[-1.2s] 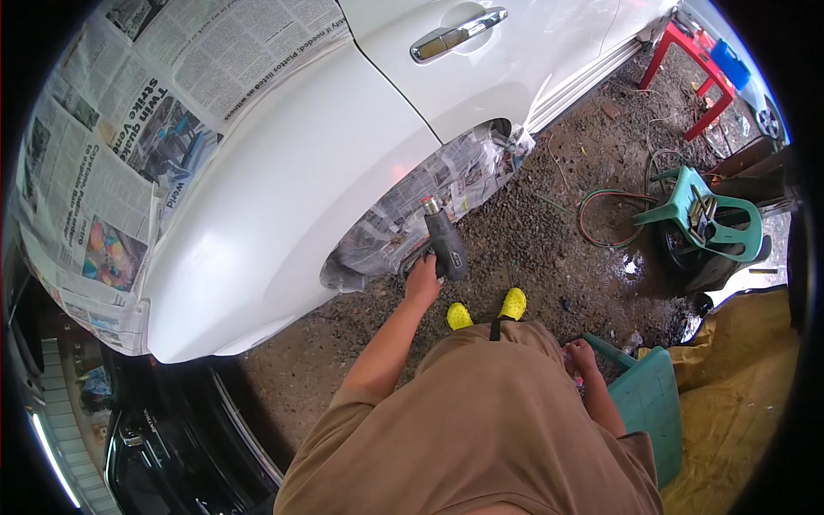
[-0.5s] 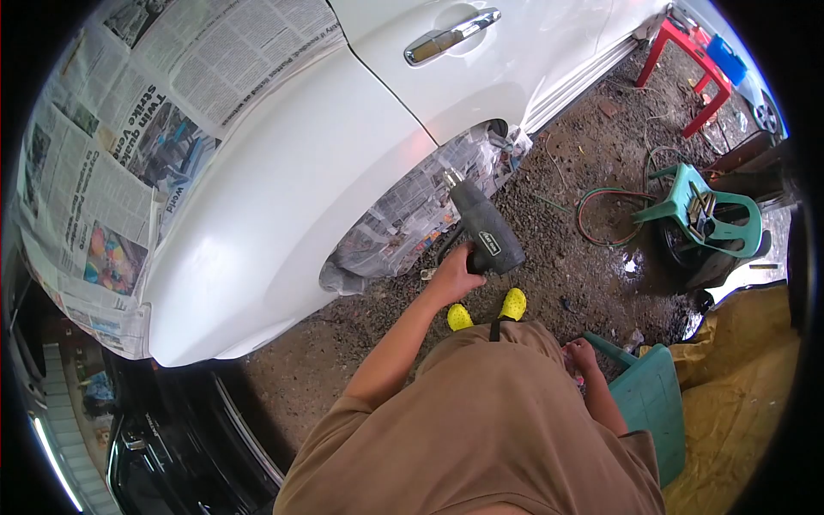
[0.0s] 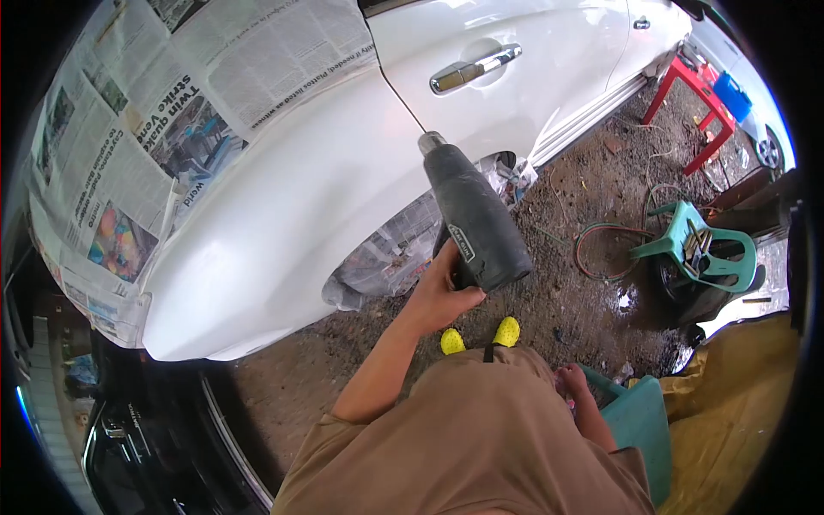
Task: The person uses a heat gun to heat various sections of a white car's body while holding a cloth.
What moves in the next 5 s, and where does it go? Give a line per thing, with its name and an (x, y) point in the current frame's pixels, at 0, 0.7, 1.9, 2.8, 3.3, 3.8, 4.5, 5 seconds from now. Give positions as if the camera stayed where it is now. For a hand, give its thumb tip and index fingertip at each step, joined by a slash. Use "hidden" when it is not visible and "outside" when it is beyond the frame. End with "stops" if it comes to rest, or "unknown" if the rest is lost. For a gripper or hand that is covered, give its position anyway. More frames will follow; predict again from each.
dark gray heat gun: (472, 215) (380, 225) (210, 351) (261, 378) (362, 328) (481, 257) (405, 305) (322, 359)
small pink cloth: (566, 400) (569, 378) (518, 350) (535, 344) (561, 338) (588, 362) (582, 355) (565, 337)
left hand: (480, 293)/(472, 239) (415, 316)/(387, 253) (260, 381)/(241, 376) (305, 396)/(292, 389) (404, 370)/(383, 345) (491, 310)/(480, 278) (429, 343)/(409, 324) (351, 374)/(343, 369)
right hand: (561, 369)/(563, 371) (555, 352)/(558, 352) (507, 342)/(511, 339) (518, 334)/(520, 333) (549, 327)/(550, 326) (571, 339)/(572, 339) (561, 338)/(562, 336) (552, 326)/(552, 324)

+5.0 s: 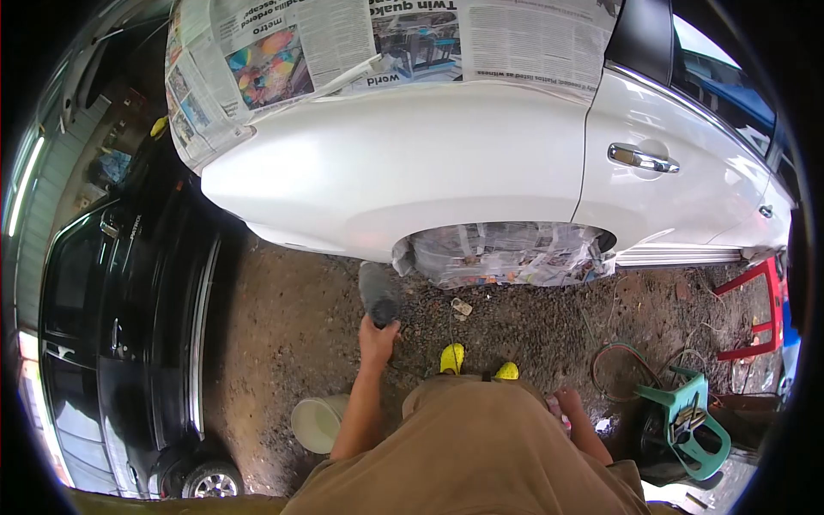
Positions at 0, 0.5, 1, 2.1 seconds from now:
dark gray heat gun: (379, 292) (317, 295) (354, 294) (279, 292)
left hand: (396, 322)/(390, 313) (335, 312)/(337, 305) (363, 307)/(372, 299) (293, 303)/(297, 291)

